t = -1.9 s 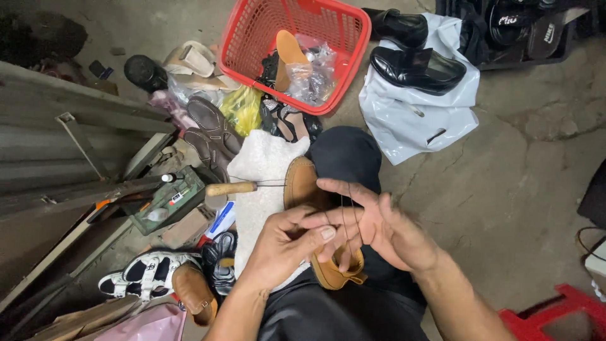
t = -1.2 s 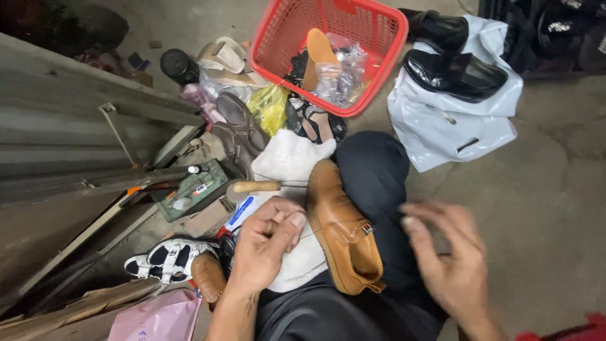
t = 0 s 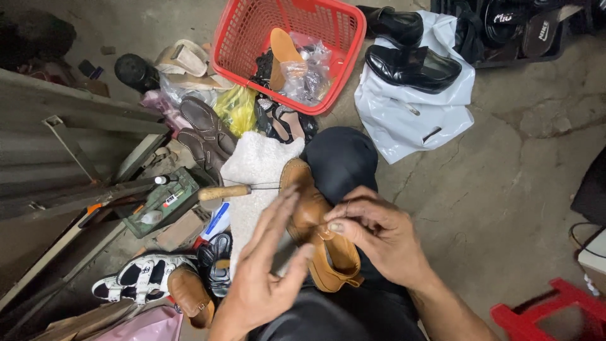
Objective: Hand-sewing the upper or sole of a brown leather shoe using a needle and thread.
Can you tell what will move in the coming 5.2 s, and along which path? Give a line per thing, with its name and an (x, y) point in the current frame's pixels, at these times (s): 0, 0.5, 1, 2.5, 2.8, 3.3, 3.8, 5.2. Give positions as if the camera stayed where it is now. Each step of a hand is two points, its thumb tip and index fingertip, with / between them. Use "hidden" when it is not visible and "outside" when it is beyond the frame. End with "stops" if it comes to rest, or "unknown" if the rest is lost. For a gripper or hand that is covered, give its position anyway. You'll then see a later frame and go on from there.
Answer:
thin black thread: (320, 224) (336, 207) (338, 199) (337, 203) (337, 212) (343, 210) (332, 205) (338, 211)
left hand: (311, 247)/(300, 197) (321, 217)/(328, 209) (330, 205)/(336, 199) (331, 209)/(334, 209) (335, 217)/(337, 222) (339, 217)/(335, 215) (325, 206)/(330, 210) (325, 211)/(330, 224)
right hand: (334, 223)/(328, 217) (350, 211)/(345, 204) (345, 205)/(347, 199) (344, 209)/(348, 204) (342, 224)/(349, 226) (349, 219)/(348, 212) (344, 208)/(343, 202) (352, 215)/(352, 207)

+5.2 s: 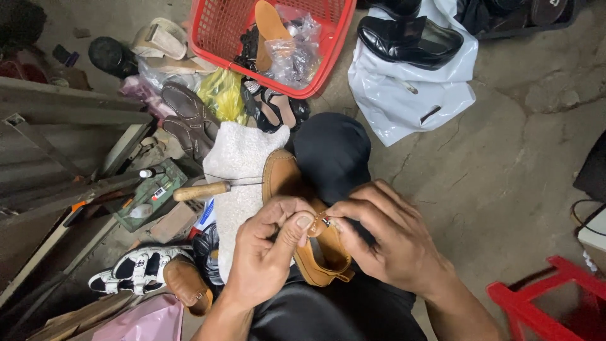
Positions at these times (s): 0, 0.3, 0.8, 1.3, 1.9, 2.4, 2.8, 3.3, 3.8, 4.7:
thin black thread: (320, 215) (329, 212) (326, 207) (328, 208) (322, 213) (321, 217) (323, 219) (310, 214) (325, 217) (311, 241)
left hand: (305, 216)/(313, 228) (312, 219)/(322, 218) (314, 216)/(319, 206) (322, 213)/(319, 203) (313, 220)/(317, 214) (312, 221)/(316, 224) (319, 223)/(314, 220) (301, 216)/(303, 211) (309, 230)/(309, 218) (299, 248)/(301, 242)
right hand: (335, 219)/(335, 211) (345, 212)/(344, 206) (336, 210)/(338, 206) (338, 215)/(331, 208) (331, 221)/(330, 209) (330, 226)/(326, 223) (331, 228)/(329, 223) (322, 218)/(324, 215) (334, 209)/(337, 211) (418, 205)/(426, 184)

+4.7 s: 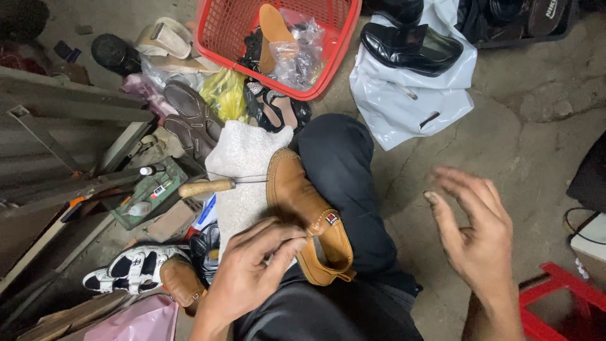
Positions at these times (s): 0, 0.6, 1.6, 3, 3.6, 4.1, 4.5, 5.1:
tan leather slip-on shoe: (309, 214) (309, 214) (297, 208) (314, 174) (310, 216) (300, 200) (304, 209) (303, 208)
wooden-handled awl: (221, 185) (221, 185) (227, 194) (244, 184) (224, 186) (201, 188) (177, 198) (198, 218)
thin black thread: (317, 236) (335, 265) hidden hidden hidden (242, 176) (239, 181) (241, 176)
left hand: (305, 243)/(307, 237) (317, 241)/(321, 236) (227, 197)/(237, 199) (243, 189)/(251, 179) (262, 187)/(255, 188) (257, 194)/(216, 190) (237, 202)/(185, 209) (233, 212)/(231, 220)
right hand: (422, 203)/(430, 183) (372, 290)/(364, 285) (298, 245)/(299, 236) (261, 84)/(245, 104) (392, 330)/(378, 307) (328, 246)/(310, 237) (323, 245)/(330, 253) (329, 246)/(331, 253)

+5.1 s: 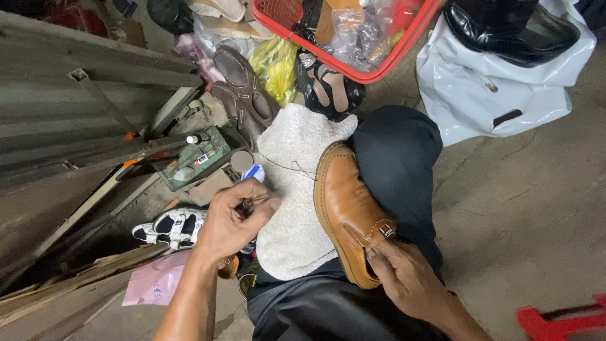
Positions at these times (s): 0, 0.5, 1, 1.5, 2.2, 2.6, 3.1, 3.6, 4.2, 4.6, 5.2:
tan leather slip-on shoe: (352, 214) (353, 211) (355, 217) (353, 215) (349, 216) (349, 213) (349, 206) (345, 203) (347, 209) (347, 204) (351, 196)
wooden-handled awl: (242, 208) (269, 201) (282, 197) (93, 268) (246, 215) (267, 205) (277, 207) (230, 211) (267, 208) (270, 205) (285, 192)
thin black thread: (289, 168) (308, 174) (310, 171) (233, 204) (300, 183) (316, 183) (320, 192) (296, 179) (289, 188) stops
left hand: (277, 205)/(273, 212) (294, 189)/(299, 191) (306, 179)/(306, 165) (89, 252)/(99, 275) (266, 196)/(261, 177) (303, 190)/(313, 179) (307, 185)/(310, 182) (270, 204)/(276, 189) (265, 224)/(286, 199) (265, 224)/(287, 198) (264, 220)/(280, 222)
right hand: (372, 254)/(373, 261) (343, 269)/(358, 263) (356, 262)/(350, 259) (391, 258)/(388, 243) (429, 290)/(408, 319) (370, 255)/(353, 222) (370, 252)/(356, 245) (368, 218)/(353, 212) (358, 223)/(353, 218) (358, 224)/(351, 217) (347, 217)/(336, 213)

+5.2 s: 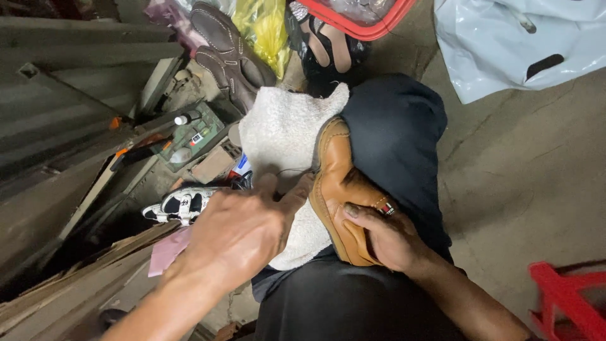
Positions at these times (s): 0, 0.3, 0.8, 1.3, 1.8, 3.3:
tan leather slip-on shoe: (348, 194) (348, 209) (330, 221) (330, 221) (337, 222) (347, 206)
wooden-handled awl: (275, 195) (262, 198) (240, 204) (240, 211) (254, 207) (266, 196)
thin black thread: (292, 170) (287, 170) (277, 170) (265, 169) (285, 164) (299, 157)
left hand: (254, 228)/(271, 229) (289, 217)/(305, 204) (245, 213)/(264, 203) (252, 220)/(265, 201) (262, 214)/(276, 209) (290, 209)/(291, 199)
right hand: (348, 209)/(336, 204) (348, 209)/(340, 197) (482, 227)/(476, 241) (414, 293)/(404, 280) (369, 254)/(357, 256) (348, 218)/(337, 203)

